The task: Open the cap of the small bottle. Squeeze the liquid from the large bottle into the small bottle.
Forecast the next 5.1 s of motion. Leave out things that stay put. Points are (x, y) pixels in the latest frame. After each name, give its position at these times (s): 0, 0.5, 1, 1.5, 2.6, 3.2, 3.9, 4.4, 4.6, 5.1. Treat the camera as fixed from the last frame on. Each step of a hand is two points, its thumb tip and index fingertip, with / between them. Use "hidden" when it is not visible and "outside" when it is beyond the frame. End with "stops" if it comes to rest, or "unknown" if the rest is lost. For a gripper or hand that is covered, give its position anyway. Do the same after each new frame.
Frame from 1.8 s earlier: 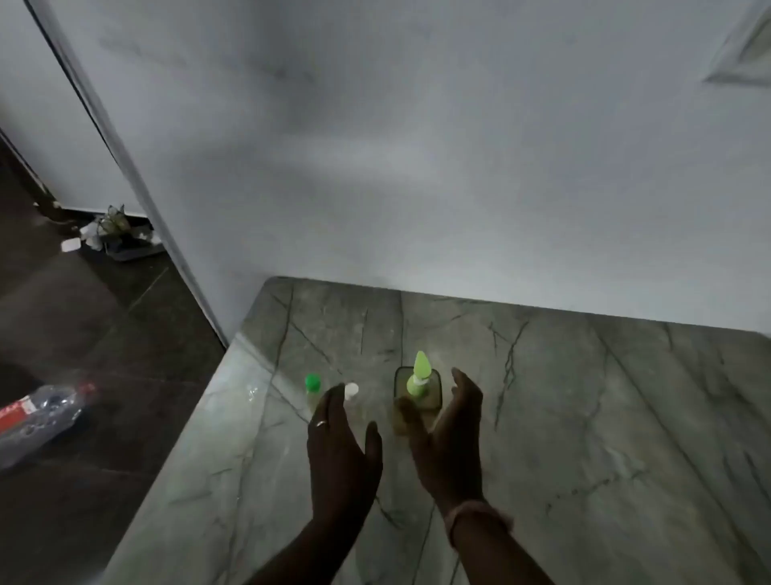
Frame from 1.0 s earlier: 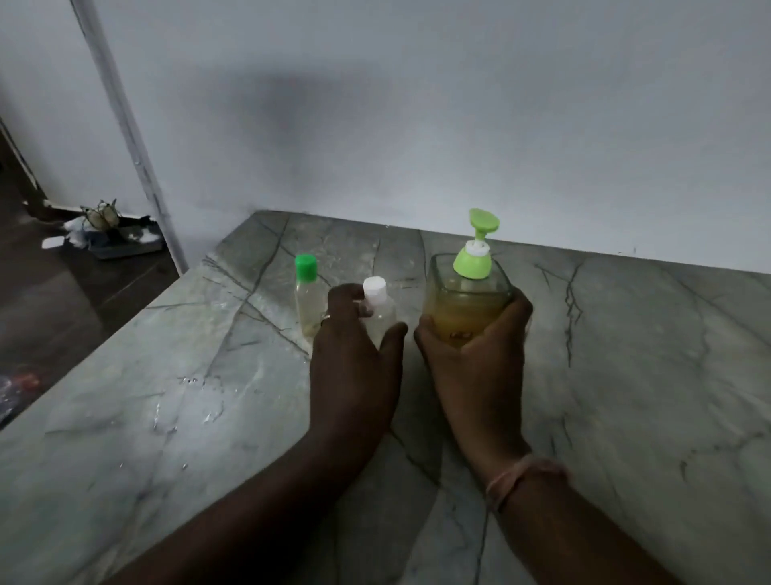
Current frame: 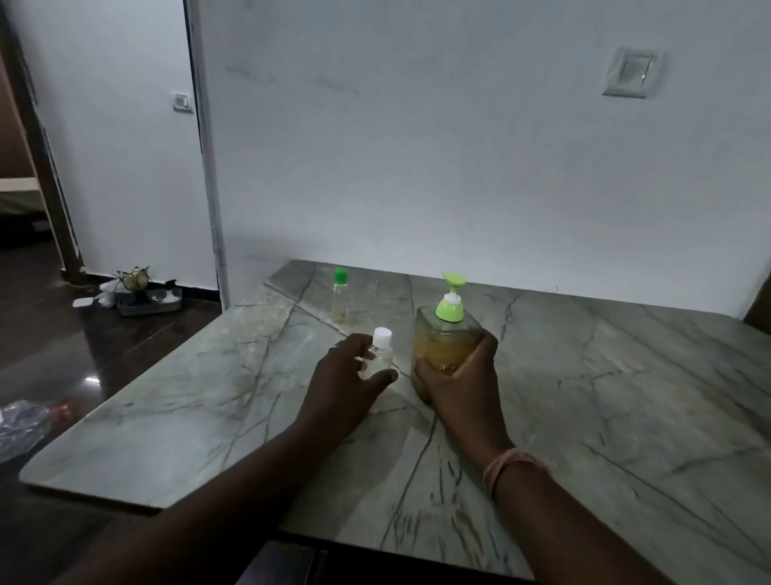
small clear plastic bottle: (377, 362) (364, 365) (363, 349) (358, 347) (331, 339) (323, 336) (387, 298) (406, 306) (407, 302) (408, 297)
small white bottle cap: (382, 337) (378, 330) (374, 324) hidden (365, 329) (356, 340) hidden hidden hidden hidden
large soap bottle with green pump: (446, 347) (431, 364) (431, 364) (431, 364) (431, 364) (431, 364) (451, 339) (448, 340) (445, 342) (446, 347)
left hand: (397, 372)/(382, 346) (391, 368)/(376, 333) (376, 361)/(369, 330) (372, 359)/(367, 327) (348, 347)/(330, 325) (347, 339)/(327, 319) (399, 307)/(393, 288) (419, 317)/(412, 279) (417, 316)/(408, 283) (420, 310)/(410, 288)
right hand: (416, 358)/(467, 326) (363, 316)/(382, 321) (383, 331)/(356, 316) (350, 314)/(358, 295) (359, 336)/(356, 325) (359, 301)/(357, 298) (456, 294)/(447, 278) (461, 262)/(432, 286) (455, 265)/(438, 292) (435, 251)/(430, 282)

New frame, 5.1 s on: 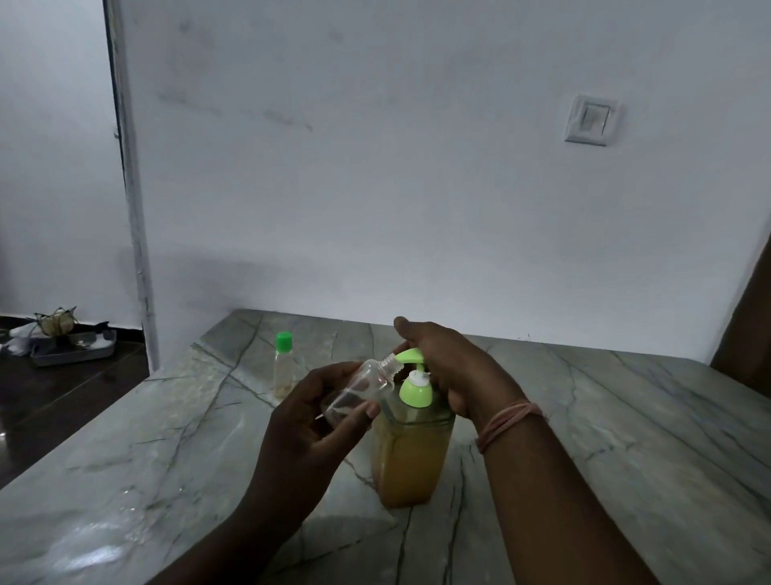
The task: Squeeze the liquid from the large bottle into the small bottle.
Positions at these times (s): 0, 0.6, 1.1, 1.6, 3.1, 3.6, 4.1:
large soap bottle with green pump: (412, 446) (406, 446) (404, 446) (403, 447) (395, 451) stops
left hand: (376, 410)/(362, 375) (360, 395)/(356, 368) (339, 388)/(353, 367) (337, 384)/(346, 363) (329, 393)/(350, 369) (309, 381)/(349, 376) (306, 383)/(347, 378)
right hand: (395, 319)/(390, 357) (373, 327)/(390, 356) (374, 321)/(386, 359) (378, 317)/(391, 358) (385, 332)/(400, 346) (397, 338)/(402, 347) (391, 341)/(392, 347)

